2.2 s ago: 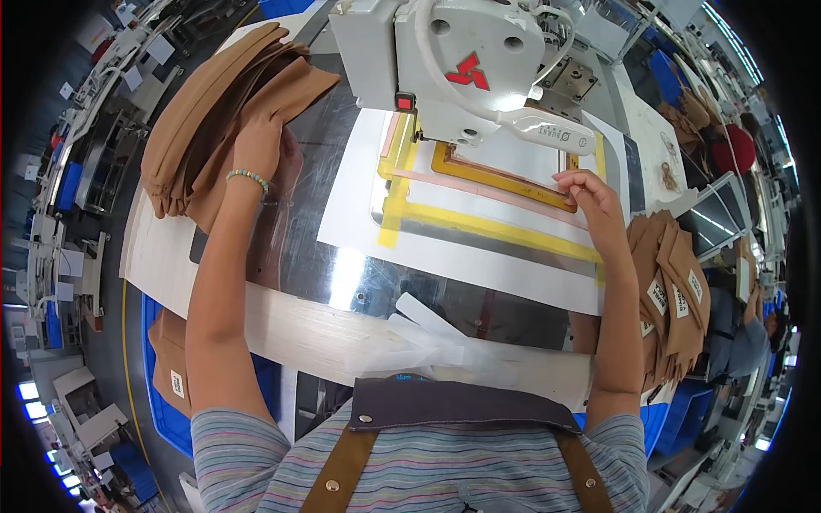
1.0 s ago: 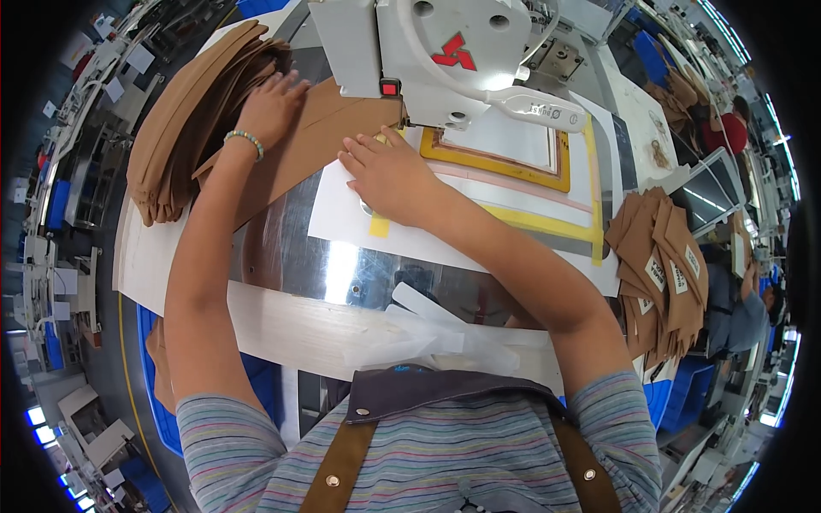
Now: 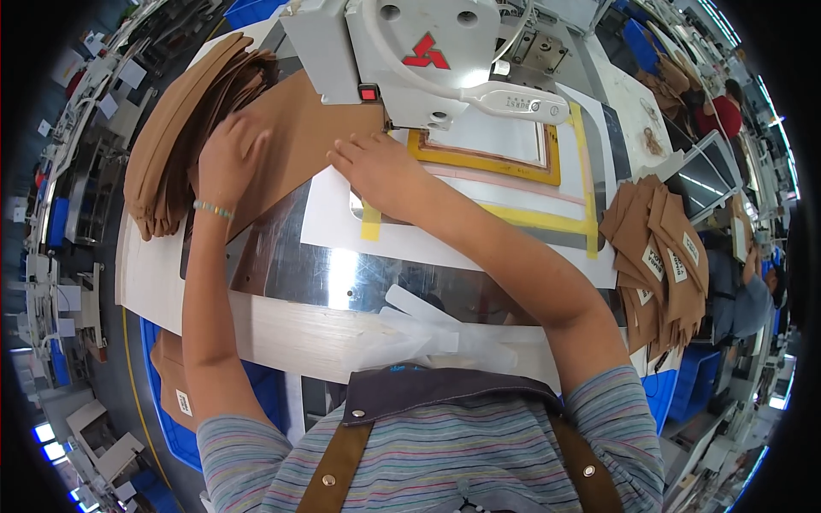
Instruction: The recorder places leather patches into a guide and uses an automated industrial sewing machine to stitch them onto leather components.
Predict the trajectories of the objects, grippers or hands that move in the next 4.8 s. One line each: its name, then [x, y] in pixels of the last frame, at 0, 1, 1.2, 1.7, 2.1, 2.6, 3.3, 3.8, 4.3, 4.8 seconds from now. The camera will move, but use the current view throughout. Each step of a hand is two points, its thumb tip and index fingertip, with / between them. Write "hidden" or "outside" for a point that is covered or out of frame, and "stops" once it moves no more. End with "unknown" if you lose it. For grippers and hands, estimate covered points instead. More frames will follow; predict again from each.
large brown leather panel: [293, 144] [285, 159] [303, 152] [300, 153] [358, 150] [304, 149] [307, 143] [267, 165] [269, 165] [274, 160]
left hand: [263, 135]/[257, 118] [205, 249]/[205, 235] [229, 231]/[227, 217] [217, 223]/[218, 213] [250, 171]/[254, 164] [207, 218]/[210, 210] [189, 183]/[195, 172] [185, 264]/[187, 254] stops
right hand: [358, 178]/[341, 152] [385, 185]/[382, 180] [393, 181]/[391, 176] [400, 187]/[400, 183] [472, 194]/[473, 192] [410, 187]/[410, 186] [428, 193]/[423, 185] [360, 174]/[360, 121] [359, 191]/[357, 185] [371, 189]/[367, 188]

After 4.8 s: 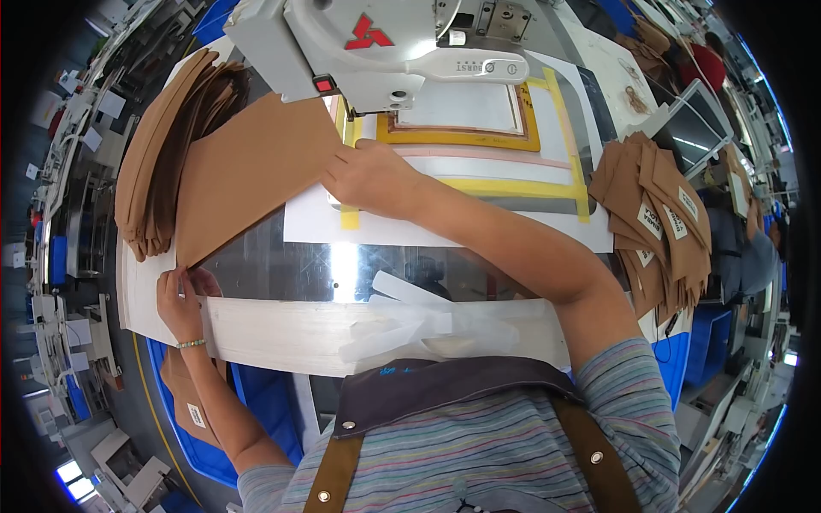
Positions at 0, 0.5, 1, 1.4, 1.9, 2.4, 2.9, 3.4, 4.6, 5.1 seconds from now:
large brown leather panel: [250, 167] [302, 143] [370, 131] [459, 110] [489, 110] [463, 112] [451, 111] [498, 110] [462, 113] [515, 103]
brown patch with white label: [679, 198] [679, 198] [679, 198] [679, 198] [679, 198] [679, 198] [679, 198] [679, 198] [461, 105] [461, 109]
left hand: [182, 275]/[181, 268] [202, 214]/[203, 207] [240, 191]/[245, 182] [341, 151]/[355, 140] [338, 171]/[348, 139] [344, 174]/[346, 140] [351, 184]/[344, 146] [331, 183]/[338, 145] [357, 131]/[353, 119] [374, 123]/[388, 108]
right hand: [347, 181]/[343, 180] [410, 170]/[409, 166] [478, 162]/[477, 160] [575, 163]/[573, 162] [554, 183]/[566, 157] [563, 182]/[564, 157] [561, 183]/[561, 159] [553, 185]/[561, 162] [464, 93]/[460, 91] [426, 123]/[406, 119]

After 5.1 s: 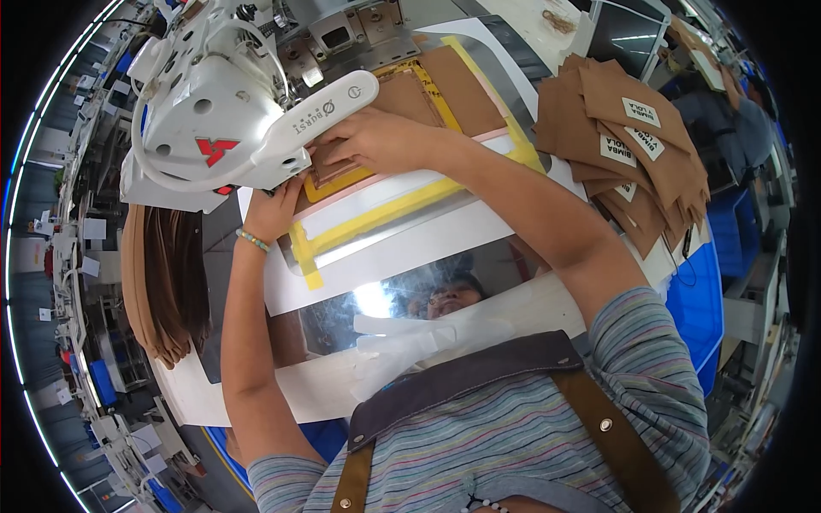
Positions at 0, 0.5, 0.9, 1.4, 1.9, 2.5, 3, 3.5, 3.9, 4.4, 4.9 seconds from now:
brown patch with white label: [372, 124] [365, 122] [366, 121] [362, 120] [374, 118] [370, 116] [369, 119] [356, 120] [364, 118] [367, 165] [377, 189]
left hand: [300, 180]/[307, 158] [302, 164]/[303, 138] [296, 142]/[292, 127] [277, 138]/[279, 125] [285, 155]/[287, 141] [298, 150]/[295, 135] [256, 139]/[272, 122] [255, 140]/[270, 120] [262, 161]/[266, 141] [257, 193]/[259, 179] [287, 222]/[291, 206]
right hand: [343, 157]/[323, 164] [341, 168]/[315, 184] [341, 161]/[323, 166] [339, 164]/[326, 167] [342, 165]/[328, 169] [345, 163]/[330, 166] [341, 166]/[322, 176] [333, 165]/[313, 177] [332, 152]/[318, 157] [342, 163]/[321, 168] [352, 187]/[331, 192]

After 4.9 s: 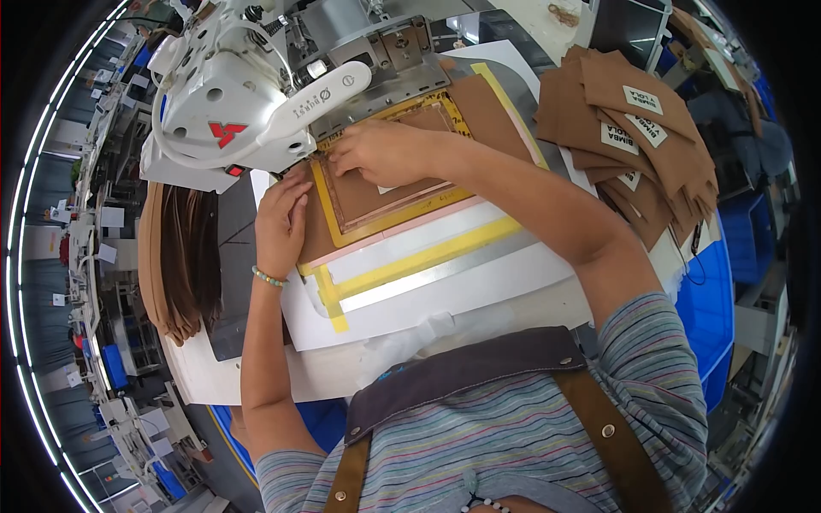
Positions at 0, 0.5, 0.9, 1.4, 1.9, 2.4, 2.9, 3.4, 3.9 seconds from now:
left hand: [301, 200]/[307, 186] [344, 209]/[352, 178] [348, 209]/[352, 177] [341, 210]/[341, 180] [355, 205]/[359, 176] [347, 205]/[352, 178] [333, 205]/[335, 179] [301, 239]/[305, 215] [333, 252]/[336, 215]
right hand: [365, 169]/[345, 173] [462, 149]/[441, 131] [464, 151]/[436, 129] [450, 152]/[426, 130] [412, 161]/[405, 149] [384, 172]/[375, 161] [360, 180]/[345, 170] [370, 200]/[345, 191] [371, 234]/[354, 230]

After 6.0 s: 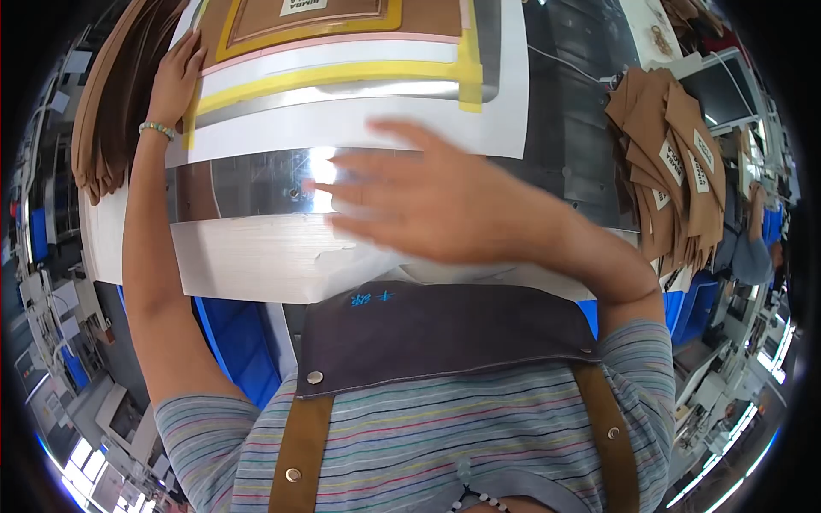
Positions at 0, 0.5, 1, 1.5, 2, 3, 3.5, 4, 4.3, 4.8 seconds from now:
large brown leather panel: [314, 10] [314, 10] [447, 20] outside outside [174, 343] [165, 349] [151, 322] stops
brown patch with white label: [305, 5] [364, 3] [424, 9] outside outside [177, 352] [172, 367] [161, 344] stops
bunch of white strips: [385, 263] [410, 180] [487, 195] [493, 191] [418, 201] [465, 203] stops
single white strip: hidden hidden hidden hidden [422, 167] [554, 34] [516, 28] [442, 10] [414, 20] [433, 16]
left hand: [199, 51]/[198, 29] [214, 50]/[212, 25] [292, 15]/[279, 9] [321, 5]/[306, 3] [272, 6]/outside [199, 400]/[187, 403] [165, 316]/[149, 317] [203, 135]/[207, 100] [360, 96]/[353, 44] [386, 79]/[361, 32]
right hand: [378, 220]/[345, 203] [431, 192]/[397, 174] [510, 129]/[505, 98] [512, 155]/[511, 131] [436, 186]/[434, 172] [550, 39]/[533, 31] [530, 42]/[521, 37] [447, 4]/[457, 5] [407, 17]/[419, 14] [436, 10]/[445, 5]

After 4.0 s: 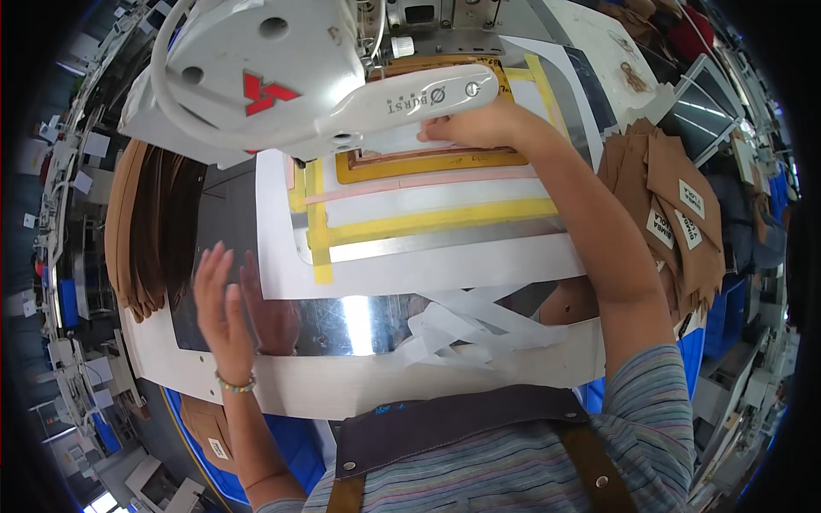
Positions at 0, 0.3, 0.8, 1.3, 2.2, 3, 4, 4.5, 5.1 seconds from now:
single white strip: [417, 136] [394, 150] [410, 143] [434, 133] [432, 134] hidden [424, 135] stops
large brown leather panel: hidden hidden hidden hidden hidden [129, 206] [133, 175] [136, 188] [233, 224]
left hand: [233, 288]/[229, 255] [360, 243]/[344, 191] [379, 222]/[350, 173] [372, 218]/[345, 175] [373, 216]/[346, 172] [381, 215]/[350, 175] [128, 171]/[128, 171] [161, 206]/[161, 200] [212, 296]/[207, 286]
right hand: [420, 128]/[430, 124] [387, 149]/[398, 141] [411, 138]/[420, 127] [484, 130]/[481, 124] [501, 130]/[505, 137] [360, 131]/[362, 146] [525, 123]/[512, 111] [527, 133]/[511, 124] [350, 242]/[337, 237]

